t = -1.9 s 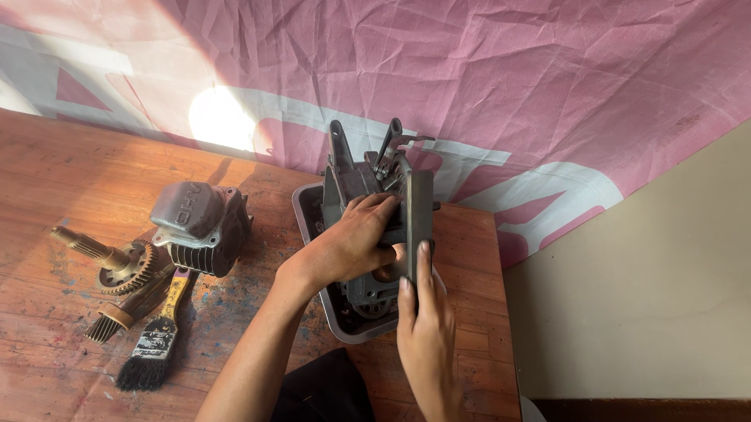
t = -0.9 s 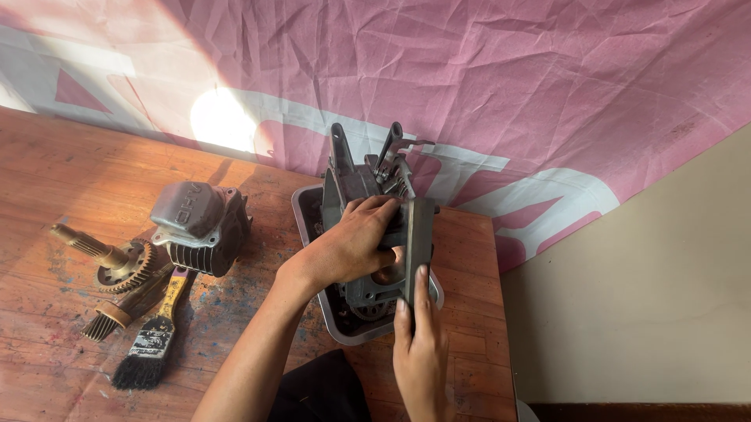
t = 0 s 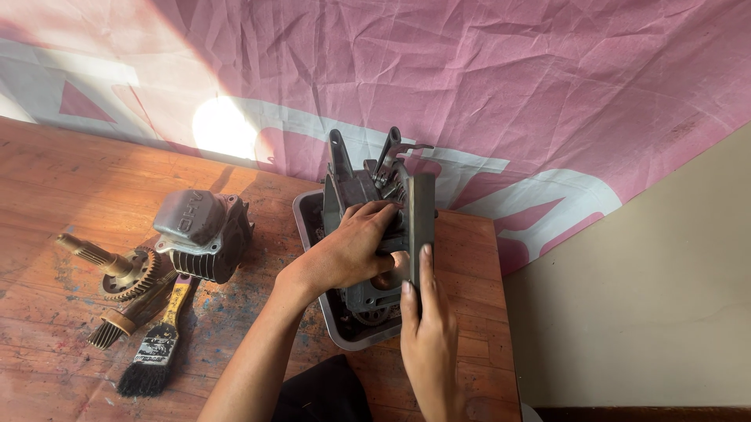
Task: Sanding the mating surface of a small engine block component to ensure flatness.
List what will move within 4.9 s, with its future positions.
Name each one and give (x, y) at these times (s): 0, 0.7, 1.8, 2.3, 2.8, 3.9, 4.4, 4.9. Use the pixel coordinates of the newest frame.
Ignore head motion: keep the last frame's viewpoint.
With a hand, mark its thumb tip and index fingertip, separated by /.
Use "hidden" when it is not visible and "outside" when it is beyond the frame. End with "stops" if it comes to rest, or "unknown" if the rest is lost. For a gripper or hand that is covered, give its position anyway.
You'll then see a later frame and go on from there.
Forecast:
wire brush with dark flat handle: (421, 232) (428, 262) (420, 240) (469, 225) (441, 271) (400, 263) (394, 310) (464, 286)
black cloth rag: (325, 393) (325, 393) (325, 393) (325, 393) (325, 393) (325, 393) (325, 393) outside
left hand: (391, 264)/(394, 207) (390, 263)/(394, 206) (385, 265)/(395, 209) (387, 265)/(393, 206) (398, 244)/(400, 178) (341, 233)/(383, 227) (293, 145)/(305, 138) outside/(303, 409)
right hand: (405, 291)/(426, 250) (409, 318)/(431, 279) (405, 298)/(424, 256) (449, 271)/(491, 239) (421, 310)/(453, 281) (397, 305)/(420, 278) (380, 336)/(410, 303) (430, 311)/(433, 305)

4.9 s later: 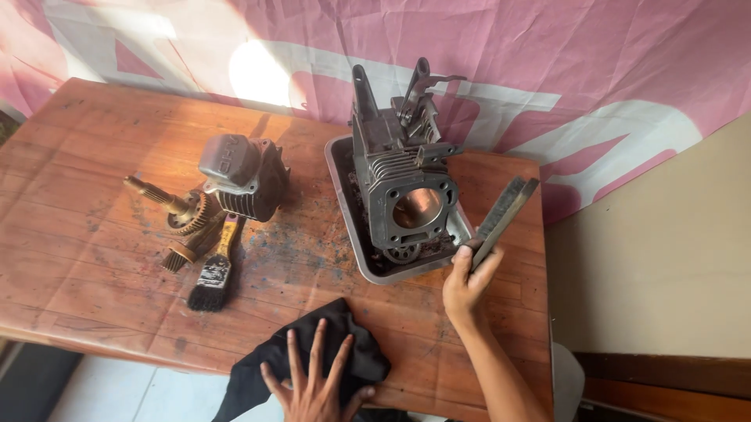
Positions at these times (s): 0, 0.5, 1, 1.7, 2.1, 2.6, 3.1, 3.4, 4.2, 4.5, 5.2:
wire brush with dark flat handle: (501, 223) (499, 213) (480, 196) (468, 214) (477, 201) (482, 197) (480, 196) (481, 195) (478, 191) (478, 186) (481, 176)
black cloth rag: (311, 358) (362, 251) (411, 195) (461, 164) (460, 165) (463, 161) (447, 149) (441, 173) (388, 248) (390, 251) (425, 229)
left hand: (379, 389)/(349, 336) (377, 278)/(383, 268) (418, 197)/(435, 166) (471, 143)/(459, 145) (464, 158)/(464, 141) (453, 160)/(459, 140) (442, 145)/(446, 124) (420, 190)/(436, 181) (386, 282)/(407, 250) (396, 284)/(416, 250) (442, 239)/(471, 212)
right hand: (465, 249)/(469, 243) (464, 241)/(470, 233) (440, 230)/(463, 215) (437, 229)/(462, 205) (437, 232)/(459, 206) (437, 232)/(464, 205) (437, 233)/(458, 205) (438, 232)/(462, 204) (451, 234)/(451, 210) (471, 238)/(451, 228) (502, 231)/(450, 229)

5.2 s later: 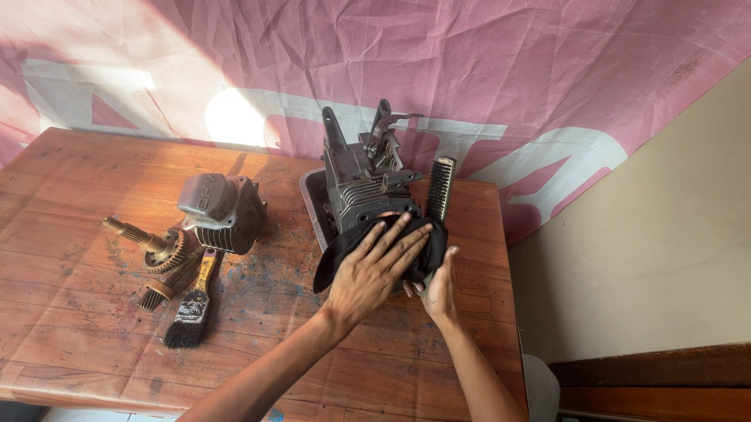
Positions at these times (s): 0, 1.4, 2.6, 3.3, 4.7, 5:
wire brush with dark flat handle: (439, 199) (431, 216) (429, 217) (426, 220) (428, 216) (430, 209)
black cloth rag: (385, 249) (355, 236) (379, 232) (382, 227) (381, 227) (393, 235)
left hand: (404, 258)/(428, 232) (377, 256)/(391, 236) (379, 281)/(390, 241) (396, 268)/(388, 238) (390, 279)/(392, 232) (381, 280)/(411, 236)
right hand: (460, 249)/(413, 250) (442, 249)/(404, 249) (438, 252)/(410, 229) (438, 251)/(414, 231) (435, 254)/(410, 234) (430, 252)/(408, 242)

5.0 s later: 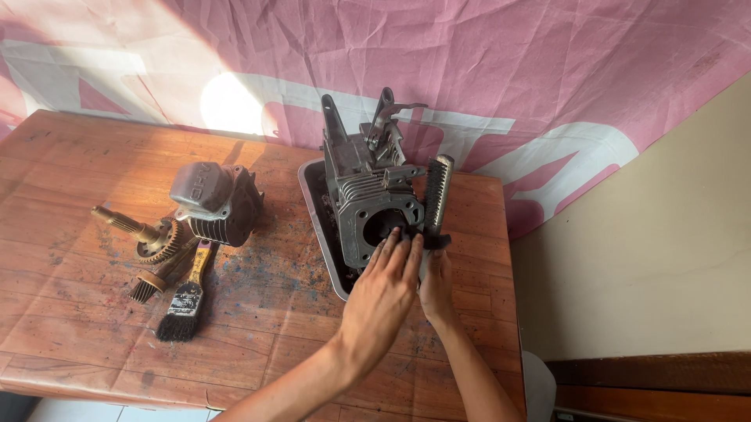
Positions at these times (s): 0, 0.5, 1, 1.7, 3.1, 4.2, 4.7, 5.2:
black cloth rag: (399, 233) (395, 243) (407, 274) (395, 243) (401, 234) (390, 233) (387, 239) (387, 229)
left hand: (386, 279)/(418, 234) (381, 283)/(396, 251) (421, 311)/(417, 277) (381, 230)/(394, 218) (382, 266)/(405, 255) (417, 276)/(411, 255) (362, 247)/(395, 232) (379, 223)/(383, 226)
right hand: (436, 250)/(413, 240) (439, 252)/(415, 235) (440, 256)/(411, 252) (446, 251)/(413, 256) (445, 254)/(411, 241) (439, 255)/(414, 254) (440, 256)/(417, 244) (435, 247)/(420, 216)

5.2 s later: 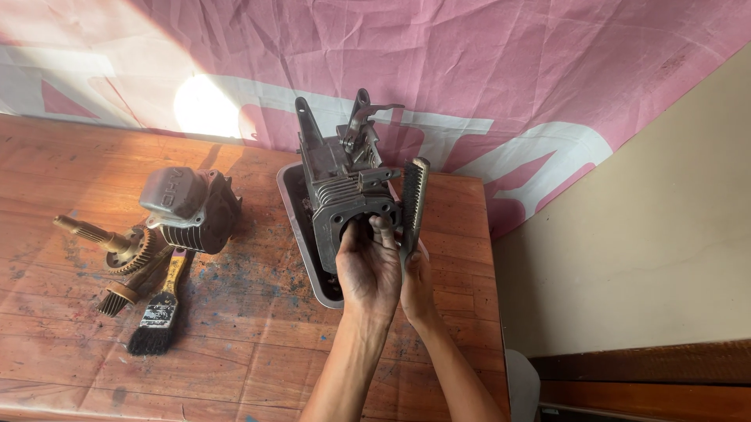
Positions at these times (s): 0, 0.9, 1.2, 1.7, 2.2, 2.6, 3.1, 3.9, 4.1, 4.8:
wire brush with dark flat handle: (413, 211) (414, 206) (411, 210) (411, 210) (409, 211) (411, 214) (404, 220) (405, 220) (398, 224) (384, 230)
black cloth rag: (361, 229) (360, 225) (360, 229) (369, 247) (279, 307) (248, 320) (262, 317) (234, 310) stops
left hand: (353, 222)/(357, 225) (373, 211)/(402, 248) (387, 239)/(381, 252) (349, 279)/(345, 266) (248, 308)/(251, 299) (201, 308)/(187, 278) (256, 310)/(249, 286) (346, 232)/(314, 175) (339, 234)/(324, 181) (345, 224)/(328, 187)
right hand: (410, 245)/(395, 214) (418, 253)/(393, 237) (413, 251)/(401, 226) (409, 251)/(388, 247) (407, 252)/(387, 242) (407, 253)/(392, 229) (386, 261)/(402, 234) (381, 261)/(411, 233) (378, 259)/(405, 231) (370, 261)/(397, 232)

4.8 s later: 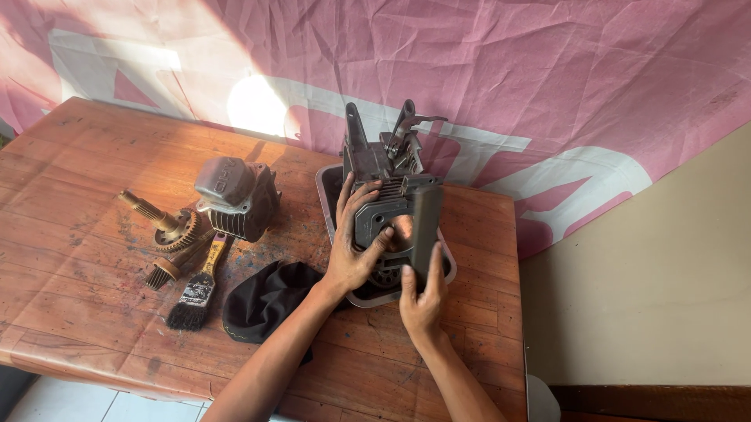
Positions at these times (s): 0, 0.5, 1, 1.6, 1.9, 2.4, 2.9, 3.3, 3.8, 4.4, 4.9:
wire brush with dark flat handle: (424, 237) (426, 206) (413, 223) (437, 202) (456, 188) (428, 192) (413, 201) (402, 209) (396, 207) (415, 223) (448, 210)
left hand: (394, 227)/(380, 190) (371, 229)/(381, 191) (373, 228)/(379, 193) (370, 227)/(378, 195) (372, 229)/(377, 195) (370, 227)/(378, 192) (365, 223)/(378, 192) (364, 224)/(377, 192) (365, 225)/(370, 184) (353, 224)/(374, 188) (350, 221)/(375, 192)
right hand: (407, 266)/(437, 240) (413, 250)/(441, 218) (396, 264)/(426, 233) (418, 247)/(448, 216) (444, 238)/(480, 208) (415, 245)/(439, 212) (406, 259)/(428, 222) (404, 265)/(423, 223) (400, 260)/(417, 215) (404, 274)/(432, 242) (420, 255)/(446, 229)

